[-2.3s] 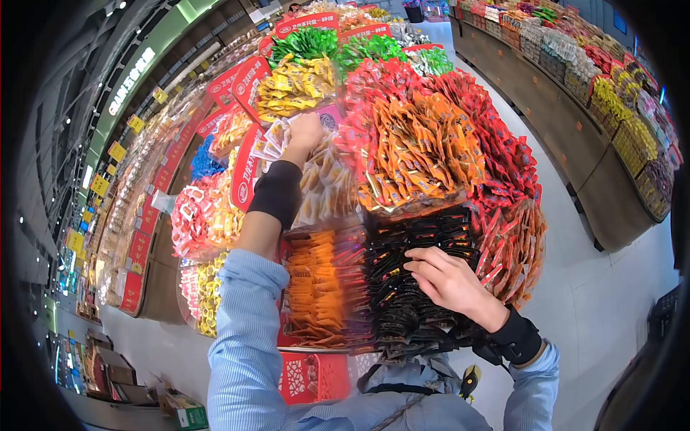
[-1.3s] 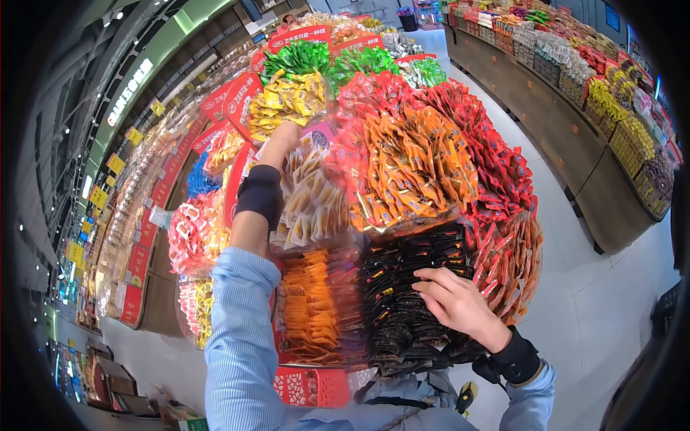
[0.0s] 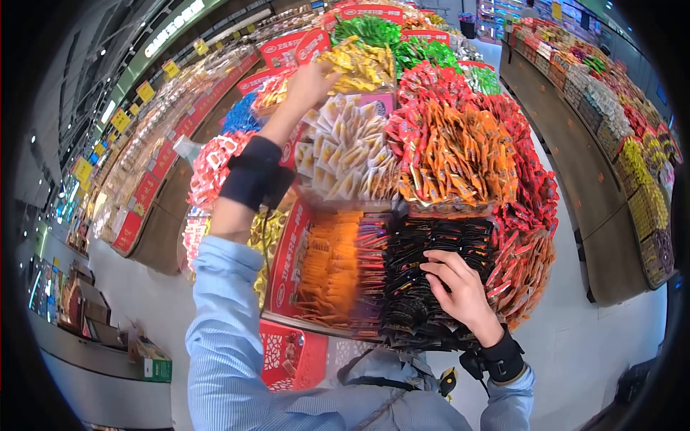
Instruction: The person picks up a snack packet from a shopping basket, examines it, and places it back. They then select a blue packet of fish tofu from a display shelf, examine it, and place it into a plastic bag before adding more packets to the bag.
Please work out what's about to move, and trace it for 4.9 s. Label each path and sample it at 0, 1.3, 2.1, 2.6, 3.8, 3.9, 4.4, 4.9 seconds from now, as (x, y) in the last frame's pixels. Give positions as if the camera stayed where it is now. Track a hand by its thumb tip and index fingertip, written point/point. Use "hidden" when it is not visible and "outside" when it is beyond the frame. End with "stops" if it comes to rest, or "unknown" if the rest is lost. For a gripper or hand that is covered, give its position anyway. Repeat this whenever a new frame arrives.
left hand: (335, 77)/(329, 71) (230, 396)/(230, 391) (207, 407)/(208, 403) (216, 391)/(218, 388) (249, 370)/(252, 368) (259, 369)/(261, 367) (286, 370)/(288, 370) (292, 371)/(295, 370)
right hand: (432, 278)/(429, 268) (322, 383)/(316, 379) (244, 391)/(241, 389) (246, 381)/(245, 379) (281, 354)/(282, 355) (287, 351)/(288, 351) (300, 343)/(298, 342) (298, 341)/(296, 339)

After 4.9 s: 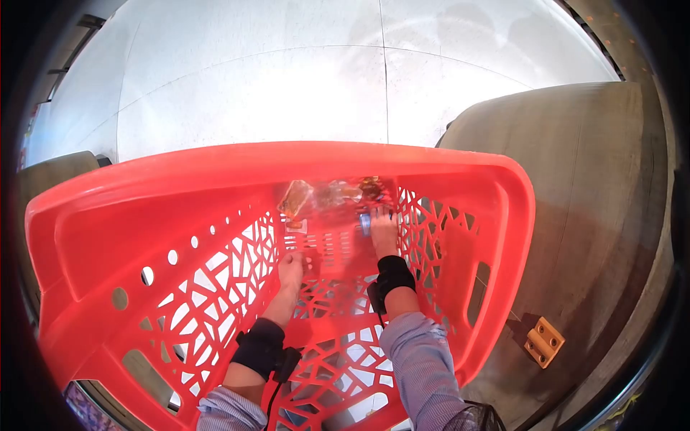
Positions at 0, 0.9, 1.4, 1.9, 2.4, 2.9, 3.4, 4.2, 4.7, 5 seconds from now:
blue fish tofu packet: (370, 222) (368, 306) hidden hidden hidden hidden hidden hidden hidden hidden
left hand: (298, 253)/(303, 254) (320, 322)/(325, 322) unknown
right hand: (374, 219)/(376, 209) (383, 323)/(390, 310) unknown

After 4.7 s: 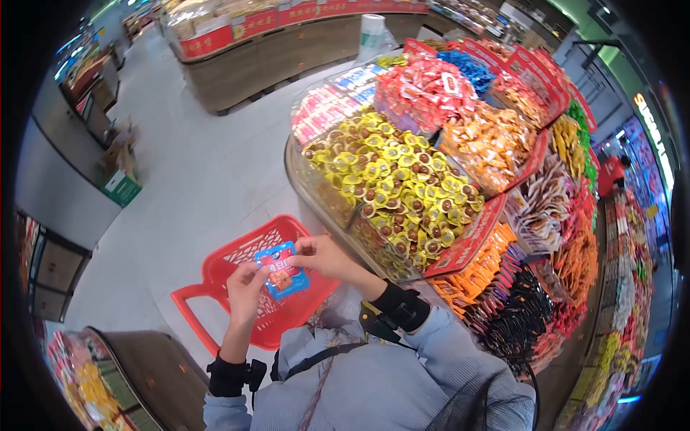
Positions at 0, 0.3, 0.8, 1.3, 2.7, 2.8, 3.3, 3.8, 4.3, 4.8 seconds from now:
blue fish tofu packet: (281, 270) (307, 264) (350, 261) (357, 301) (532, 338) (531, 336) (526, 336) (466, 355) (329, 409) (231, 406)
left hand: (265, 270)/(265, 268) (289, 259)/(290, 259) (338, 258)/(338, 253) (349, 297)/(346, 292) (523, 340)/(523, 335) (525, 338)/(525, 334) (519, 339)/(520, 334) (451, 366)/(450, 359) (315, 415)/(314, 414) (224, 416)/(222, 409)
right hand: (290, 262)/(295, 262) (315, 257)/(325, 259) (359, 254)/(363, 258) (368, 297)/(370, 299) (540, 340)/(536, 341) (538, 339)/(534, 340) (533, 336)/(530, 335) (480, 356)/(475, 352) (348, 411)/(343, 403) (246, 405)/(241, 400)

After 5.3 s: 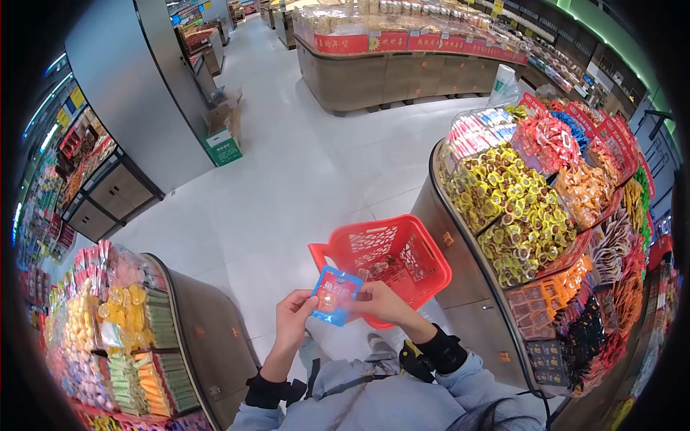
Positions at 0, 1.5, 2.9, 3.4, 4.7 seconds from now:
blue fish tofu packet: (335, 296) (287, 117) (415, 54) (446, 57) (515, 63)
left hand: (315, 298)/(316, 293) (278, 117)/(279, 114) (410, 54)/(410, 53) (443, 57)/(444, 57) (515, 61)/(515, 62)
right hand: (344, 304)/(341, 299) (290, 120)/(292, 125) (417, 53)/(418, 55) (450, 56)/(451, 59) (519, 64)/(519, 65)

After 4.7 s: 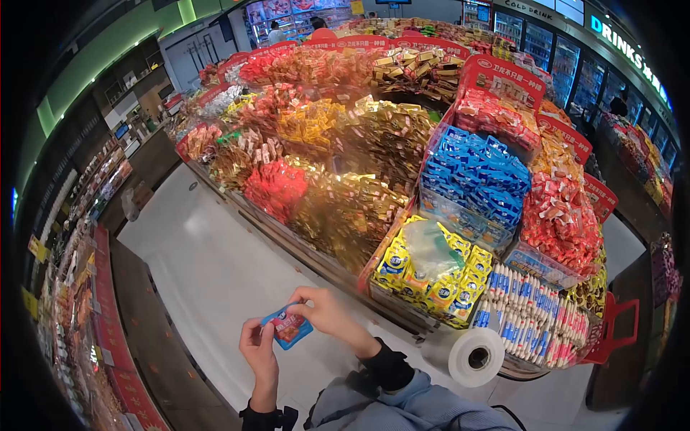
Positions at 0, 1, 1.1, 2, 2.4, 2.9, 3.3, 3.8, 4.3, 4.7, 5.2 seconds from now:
blue fish tofu packet: (289, 324) (310, 215) (313, 214) (343, 212) (351, 215) (357, 217) (379, 211) (387, 213) (524, 218) (529, 235) (529, 227)
left hand: (272, 324)/(268, 320) (304, 201)/(307, 200) (309, 200)/(312, 199) (340, 200)/(344, 198) (347, 203)/(349, 200) (353, 205)/(355, 202) (357, 212)/(366, 207) (367, 212)/(374, 207) (465, 199)/(470, 192) (495, 218)/(501, 211) (496, 209)/(497, 206)
right hand: (291, 308)/(293, 306) (327, 213)/(327, 212) (331, 213)/(331, 212) (360, 209)/(360, 207) (368, 212)/(366, 211) (375, 214)/(374, 212) (396, 212)/(399, 208) (402, 214)/(407, 210) (537, 234)/(544, 234) (532, 240)/(535, 238) (535, 233)/(538, 230)

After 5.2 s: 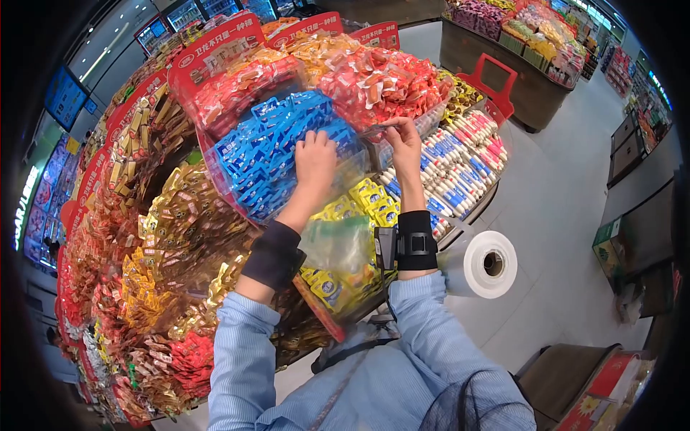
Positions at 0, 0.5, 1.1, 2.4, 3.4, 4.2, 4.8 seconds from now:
blue fish tofu packet: (377, 130) (359, 141) (353, 149) hidden hidden hidden hidden
left hand: (333, 155)/(331, 151) (332, 151)/(328, 148) (333, 151)/(329, 148) (306, 174)/(305, 171) (316, 162)/(310, 161) (315, 165)/(312, 164) (325, 169)/(317, 167)
right hand: (388, 128)/(388, 123) (363, 136)/(362, 131) (359, 145)/(360, 139) (343, 165)/(336, 161) (348, 153)/(345, 146) (345, 146)/(345, 141) (346, 147)/(345, 142)

